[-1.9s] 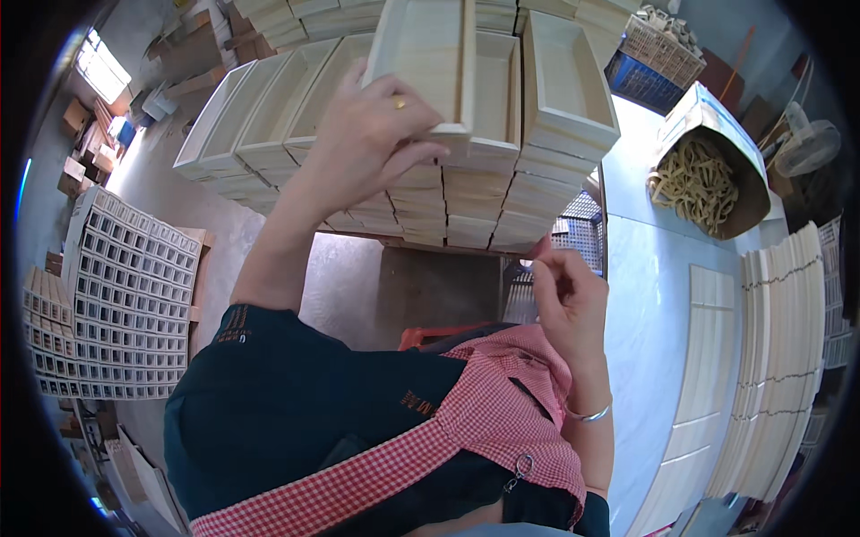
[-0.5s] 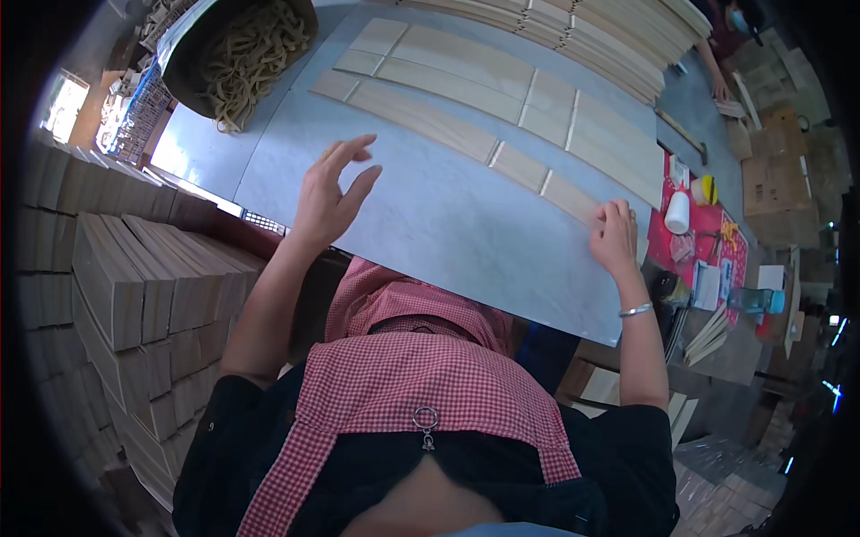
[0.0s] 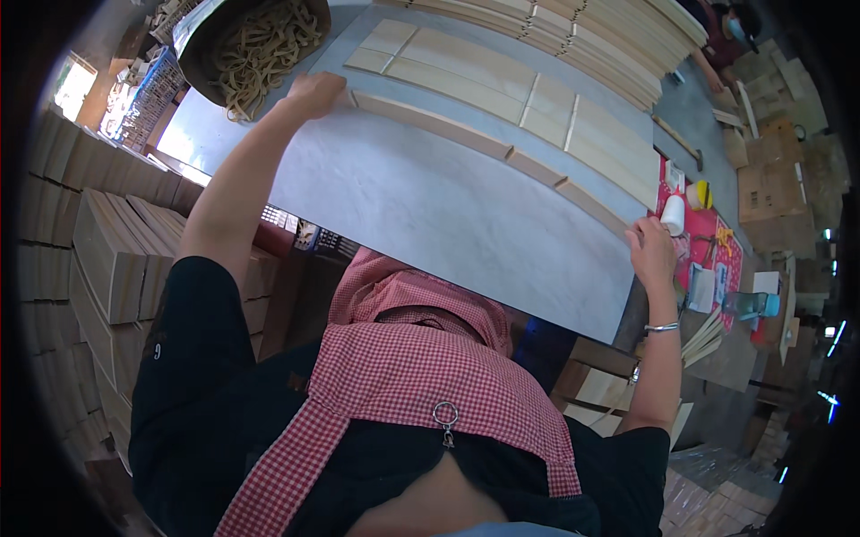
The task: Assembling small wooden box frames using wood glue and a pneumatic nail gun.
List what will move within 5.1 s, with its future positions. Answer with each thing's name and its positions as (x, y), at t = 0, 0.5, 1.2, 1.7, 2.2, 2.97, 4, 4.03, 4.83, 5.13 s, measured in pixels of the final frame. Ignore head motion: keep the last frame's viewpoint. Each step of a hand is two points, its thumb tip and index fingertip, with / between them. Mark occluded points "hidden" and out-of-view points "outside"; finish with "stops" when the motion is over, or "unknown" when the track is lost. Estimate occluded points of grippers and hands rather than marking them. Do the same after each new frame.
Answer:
grooved wooden frame strip: (490, 146) (487, 173) (442, 194) (430, 189) (410, 179) (412, 180) (434, 187) (436, 189) (449, 185) (458, 189)
tan rubber band: hidden hidden hidden hidden hidden (259, 96) (393, 165) (392, 165) (557, 239) (441, 153)
left hand: (331, 92)/(338, 84) (375, 154)/(393, 138) (417, 174)/(409, 144) (399, 214)/(401, 150) (405, 215)/(406, 152) (408, 223)/(414, 160) (395, 219)/(399, 149) (394, 219)/(401, 151) (387, 215)/(391, 149) (386, 209)/(389, 148)
right hand: (634, 237)/(637, 232) (547, 237)/(545, 228) (450, 218)/(459, 211) (447, 217)/(447, 203) (418, 221)/(391, 208) (270, 97)/(269, 97) (402, 160)/(406, 162) (400, 164)/(405, 166) (593, 228)/(597, 198) (563, 224)/(555, 196)

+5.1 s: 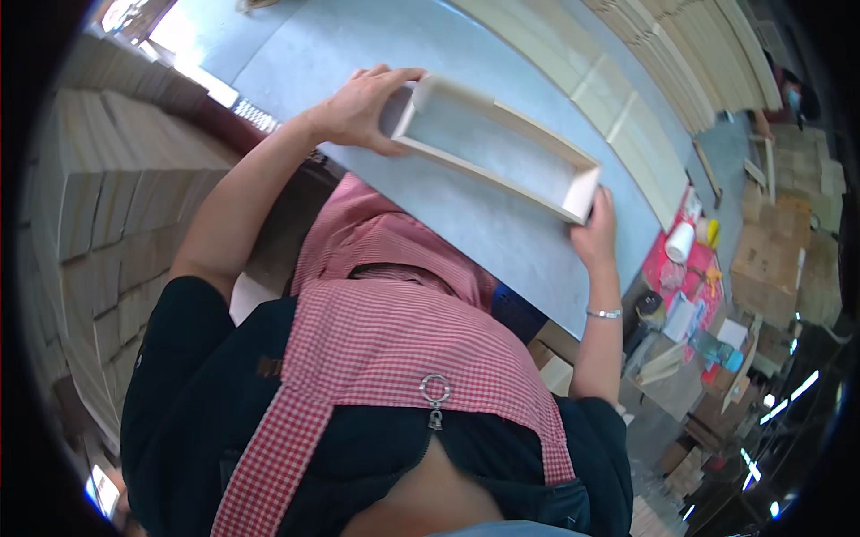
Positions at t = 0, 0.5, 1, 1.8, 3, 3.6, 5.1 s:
grooved wooden frame strip: (497, 148) (506, 151) (502, 153) (516, 154) (519, 152) (514, 139) (501, 142)
tan rubber band: (477, 97) (493, 184) (487, 187) (480, 188) (493, 181) stops
white glue bottle with red nozzle: (680, 242) (680, 242) (680, 242) (680, 242) (678, 234) (507, 174) (580, 183)
left hand: (401, 142)/(426, 75) (407, 123)/(411, 119) (398, 127)/(403, 122) (408, 124)/(416, 105) (430, 140)/(433, 103) stops
right hand: (580, 216)/(584, 185) (582, 221)/(584, 196) (581, 220)/(589, 193) (583, 234)/(580, 224) (677, 245)/(683, 246) (516, 190)/(548, 167) (562, 194)/(610, 181)

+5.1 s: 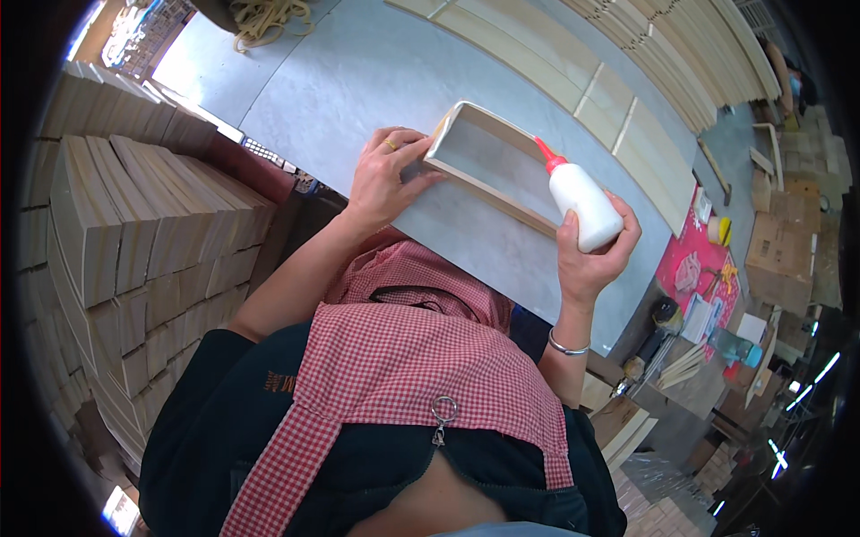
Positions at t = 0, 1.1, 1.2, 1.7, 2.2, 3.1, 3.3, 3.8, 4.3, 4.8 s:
grooved wooden frame strip: (504, 166) (521, 174) (519, 172) (530, 171) (525, 171) (524, 173) (514, 170) (476, 153) (476, 139) (485, 148)
white glue bottle with red nozzle: (583, 204) (629, 297) (622, 308) (514, 242) (535, 251) (623, 320) (648, 305) (689, 239) stops
left hand: (434, 175)/(435, 140) (429, 168)/(428, 139) (428, 168)/(427, 138) (440, 173)/(437, 139) (440, 172)/(436, 138) (429, 165)/(427, 137) (417, 168)/(416, 141) (385, 154)/(379, 126) (392, 139)/(372, 106) (396, 143)/(381, 111)
right hand: (567, 215)/(613, 198) (616, 301)/(652, 299) (611, 312)/(647, 310) (507, 254)/(554, 229) (521, 262)/(571, 240) (612, 322)/(640, 323) (640, 309)/(655, 319) (688, 241)/(689, 251) (559, 397)/(545, 415) (553, 413)/(547, 435)

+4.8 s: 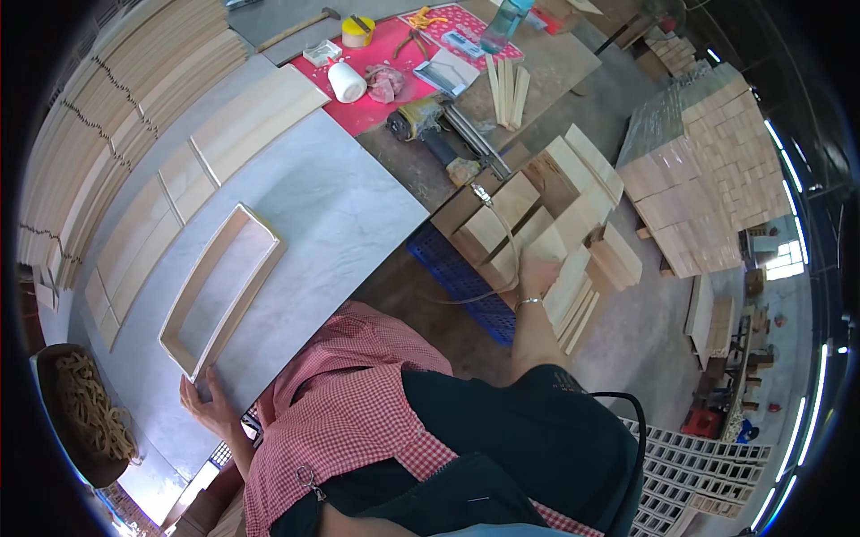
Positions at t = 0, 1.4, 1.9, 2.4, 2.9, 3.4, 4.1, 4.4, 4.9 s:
grooved wooden frame strip: (222, 290) (237, 314) (241, 319) (249, 303) (243, 312) (243, 312) (208, 360) (212, 354) (213, 353)
thin wooden base panel: (548, 248) (203, 304) (208, 303) (223, 279) (217, 286) (217, 286) (212, 293) stops
yellow pneumatic nail gun: (433, 132) (433, 132) (433, 132) (433, 132) (433, 132) (433, 132) (423, 125) (426, 107) (278, 227)
left hand: (206, 372)/(185, 374) (206, 366)/(195, 365) (206, 371)/(195, 369) (203, 375)/(194, 374) (202, 378)/(195, 377) (200, 381)/(193, 380) (260, 261)/(230, 253) (261, 258)/(233, 252) (262, 254)/(234, 245)
right hand: (523, 249)/(550, 258) (267, 236)/(213, 234) (268, 251)/(214, 241) (297, 205)/(287, 198) (298, 230)/(295, 229) (297, 235)/(300, 230) (443, 144)/(453, 121) (443, 130)/(454, 124) (337, 210)/(348, 196)

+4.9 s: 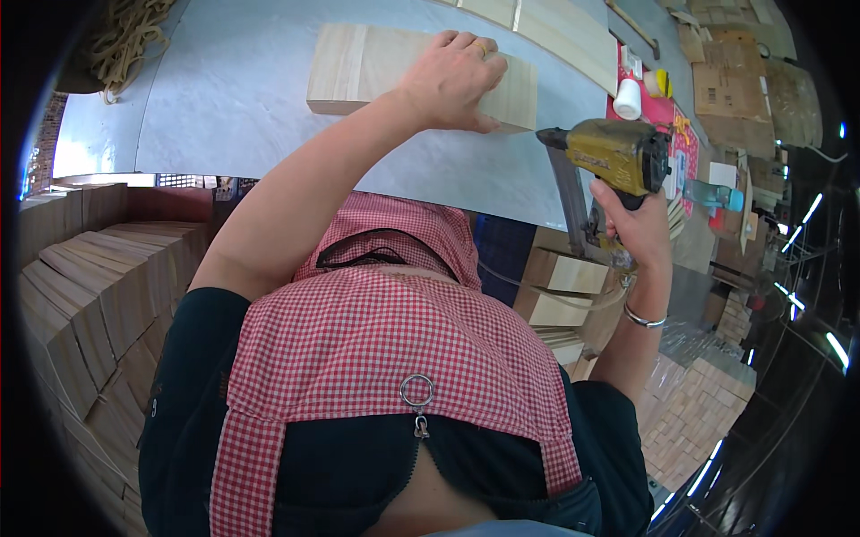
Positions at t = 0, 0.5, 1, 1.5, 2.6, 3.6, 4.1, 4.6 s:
grooved wooden frame strip: (343, 107) (343, 108) (342, 109) (341, 110) (410, 117) (410, 117) (410, 117) (421, 115)
yellow pneumatic nail gun: (615, 164) (605, 165) (607, 156) (607, 144) (661, 209) (647, 225) (645, 237) (632, 201)
left hand: (485, 111)/(482, 77) (488, 114)/(491, 71) (491, 115)/(493, 71) (491, 112)/(490, 77) (542, 177)/(566, 182) (520, 193)/(545, 196) (539, 186)/(550, 198) (337, 84)/(340, 47)
right hand: (599, 184)/(604, 183) (581, 181)/(583, 191) (586, 173)/(590, 182) (591, 165)/(598, 174) (657, 218)/(633, 203) (644, 241)/(613, 205) (636, 250)/(610, 213) (611, 217)/(611, 215)

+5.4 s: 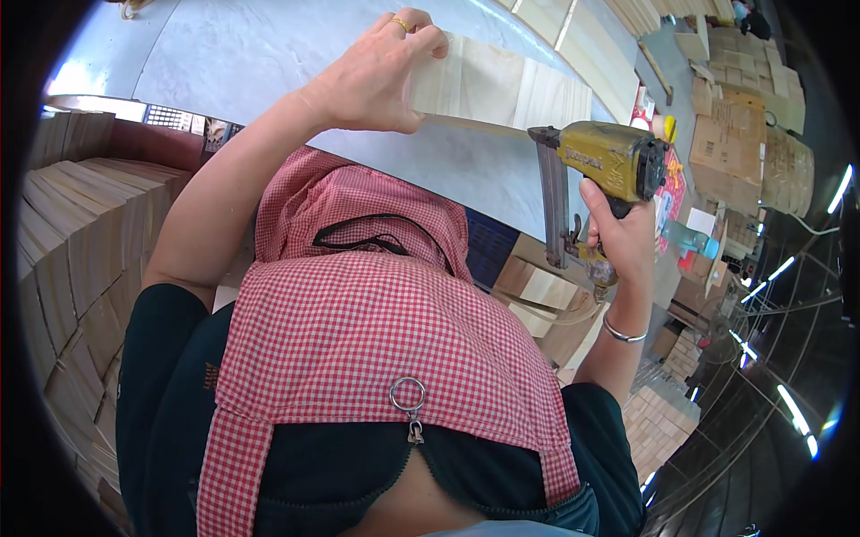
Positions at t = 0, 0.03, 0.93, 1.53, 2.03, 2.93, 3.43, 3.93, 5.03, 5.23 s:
grooved wooden frame strip: (484, 129) (483, 129) (406, 86) (418, 88) (300, 47) (386, 76) (384, 78) (385, 83) (419, 81) (422, 82)
thin wooden base panel: (500, 87) (500, 88) (493, 78) (494, 74) (346, 41) (430, 48) (428, 50) (431, 56) (398, 54) (397, 54)
yellow pneumatic nail gun: (605, 166) (604, 166) (564, 156) (539, 143) (552, 161) (531, 173) (543, 170) (563, 150) (620, 170) (607, 152)
left hand: (406, 106)/(439, 52) (406, 106)/(439, 53) (408, 110)/(438, 45) (417, 111)/(449, 44) (347, 179)/(310, 114) outside outside outside (480, 99)/(474, 41) (480, 99)/(473, 38)
right hand: (586, 185)/(591, 188) (585, 185)/(590, 188) (542, 186)/(555, 179) (504, 181)/(517, 166) (525, 200)/(546, 171) (507, 211)/(527, 179) (518, 201)/(538, 175) (535, 184)/(550, 163) (598, 186)/(601, 190) (587, 169)/(590, 175)

